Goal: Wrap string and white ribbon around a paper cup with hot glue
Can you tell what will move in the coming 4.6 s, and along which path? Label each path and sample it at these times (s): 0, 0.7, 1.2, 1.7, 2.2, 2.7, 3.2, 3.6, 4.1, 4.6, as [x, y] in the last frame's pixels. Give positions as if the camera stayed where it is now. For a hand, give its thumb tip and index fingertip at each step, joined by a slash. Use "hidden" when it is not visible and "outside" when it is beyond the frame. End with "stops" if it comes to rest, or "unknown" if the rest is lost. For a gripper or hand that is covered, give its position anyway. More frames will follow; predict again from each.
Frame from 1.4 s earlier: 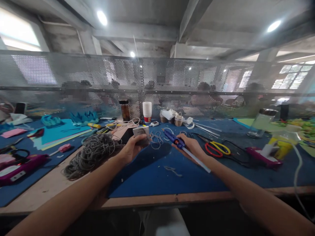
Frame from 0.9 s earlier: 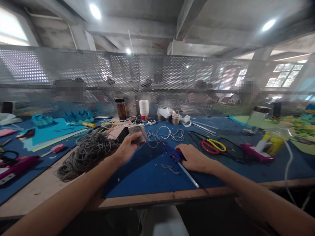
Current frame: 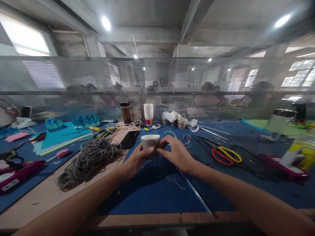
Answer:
string-wrapped paper cup: [151, 145] [153, 148] [154, 148] [154, 149] [154, 149] [154, 150] [153, 150] [153, 151] [152, 150] [155, 146]
left hand: [155, 148]/[158, 141] [160, 151]/[162, 144] [161, 152]/[163, 145] [160, 153]/[164, 146] [159, 153]/[163, 145] [158, 155]/[164, 147] [155, 155]/[163, 147] [154, 157]/[162, 149] [154, 155]/[162, 146] [156, 149]/[160, 140]
right hand: [156, 149]/[160, 147] [164, 143]/[165, 144] stops

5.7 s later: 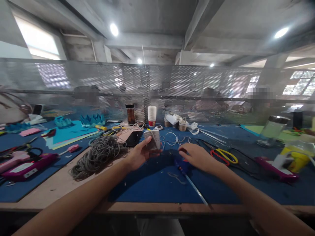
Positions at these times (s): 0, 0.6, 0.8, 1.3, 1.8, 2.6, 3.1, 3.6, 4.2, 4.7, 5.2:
blue hot glue gun: [182, 165] [182, 166] [182, 161] [175, 143] [177, 150] [175, 150] [178, 146] [157, 154] [158, 159] [160, 159] [170, 150]
left hand: [151, 137]/[158, 140] [150, 137]/[157, 140] [150, 137]/[157, 140] [153, 140]/[158, 139] [157, 144]/[160, 140] [158, 145]/[159, 139] [157, 142]/[159, 140] [156, 145]/[160, 142] [156, 142]/[162, 143] [157, 144]/[158, 145] [154, 145]/[157, 142]
right hand: [181, 152]/[178, 152] [194, 168]/[182, 159] [193, 163]/[183, 157] [173, 149]/[175, 149] [176, 156]/[176, 152] [175, 157]/[175, 153] [176, 152]/[175, 150] [157, 162]/[155, 150] [159, 167]/[156, 159] [161, 168]/[157, 156] [169, 156]/[169, 154]

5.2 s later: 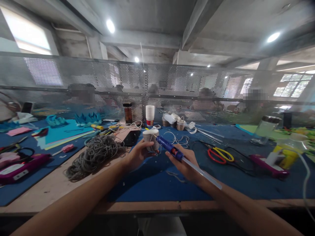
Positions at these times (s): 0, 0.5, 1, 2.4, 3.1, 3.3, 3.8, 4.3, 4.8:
right hand: [168, 155]/[169, 153] [168, 155]/[169, 154] [168, 154]/[171, 155] [169, 152]/[173, 155] [170, 151]/[174, 155] [170, 150]/[175, 155] [170, 150]/[174, 154] stops

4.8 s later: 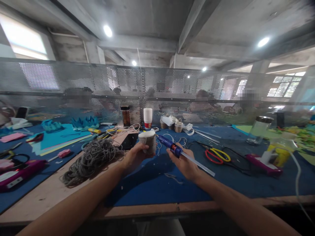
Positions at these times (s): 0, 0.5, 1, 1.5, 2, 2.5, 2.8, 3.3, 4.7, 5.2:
blue hot glue gun: [170, 146] [169, 148] [167, 149] [166, 150] [168, 148] [169, 147] [172, 144] [175, 162] [177, 167] [177, 167]
thin pale string: [168, 138] [168, 138] [168, 138] [168, 138] [168, 138] [168, 138] [168, 138] [168, 138] [163, 142] [165, 140]
left hand: [148, 147]/[154, 143] [150, 147]/[154, 141] [151, 147]/[154, 142] [152, 148]/[154, 142] [150, 147]/[154, 141] [148, 147]/[154, 143] [147, 144]/[152, 140] [143, 140]/[148, 137] [155, 145]/[156, 138] [155, 145]/[156, 139]
right hand: [169, 151]/[172, 154] [168, 154]/[172, 158] [167, 155]/[170, 158] [166, 156]/[169, 158] [168, 154]/[171, 157] [169, 152]/[173, 156] [171, 148]/[172, 149] [183, 169]/[178, 159] [161, 144]/[162, 143] [162, 140]/[162, 143]

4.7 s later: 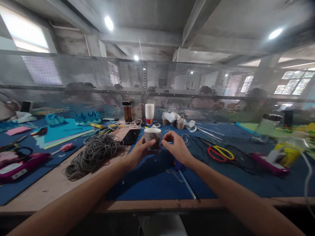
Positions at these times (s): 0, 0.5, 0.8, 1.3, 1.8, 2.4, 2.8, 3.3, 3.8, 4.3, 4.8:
left hand: [156, 141]/[157, 134] [156, 141]/[158, 134] [156, 142]/[159, 136] [156, 142]/[160, 137] [156, 142]/[161, 138] [155, 143]/[161, 138] [154, 143]/[161, 139] [153, 142]/[161, 139] [152, 142]/[161, 139] [153, 141]/[160, 136] [155, 140]/[159, 136]
right hand: [162, 140]/[164, 139] [163, 136]/[163, 139] [165, 134]/[165, 137] [165, 135]/[166, 137] [166, 135]/[166, 137] [166, 135]/[167, 137] [166, 135]/[167, 138] [165, 135]/[167, 138] [166, 135]/[168, 138] [168, 134]/[166, 136] [163, 138]/[162, 137]

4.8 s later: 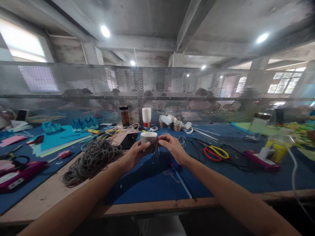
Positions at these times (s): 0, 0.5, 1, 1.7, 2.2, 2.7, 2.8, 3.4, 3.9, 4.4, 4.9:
string-wrapped paper cup: [149, 142] [146, 143] [146, 146] [146, 145] [147, 149] stops
blue hot glue gun: [175, 165] [175, 165] [176, 164] [179, 146] [167, 149] [164, 151] stops
left hand: [151, 143]/[156, 138] [145, 139]/[152, 138] [141, 143]/[151, 140] [143, 143]/[152, 142] [147, 147]/[153, 145] stops
right hand: [159, 141]/[158, 140] [161, 145]/[158, 142] [182, 163]/[176, 155] [180, 151]/[179, 146] [165, 153]/[167, 150] [164, 157]/[167, 155] stops

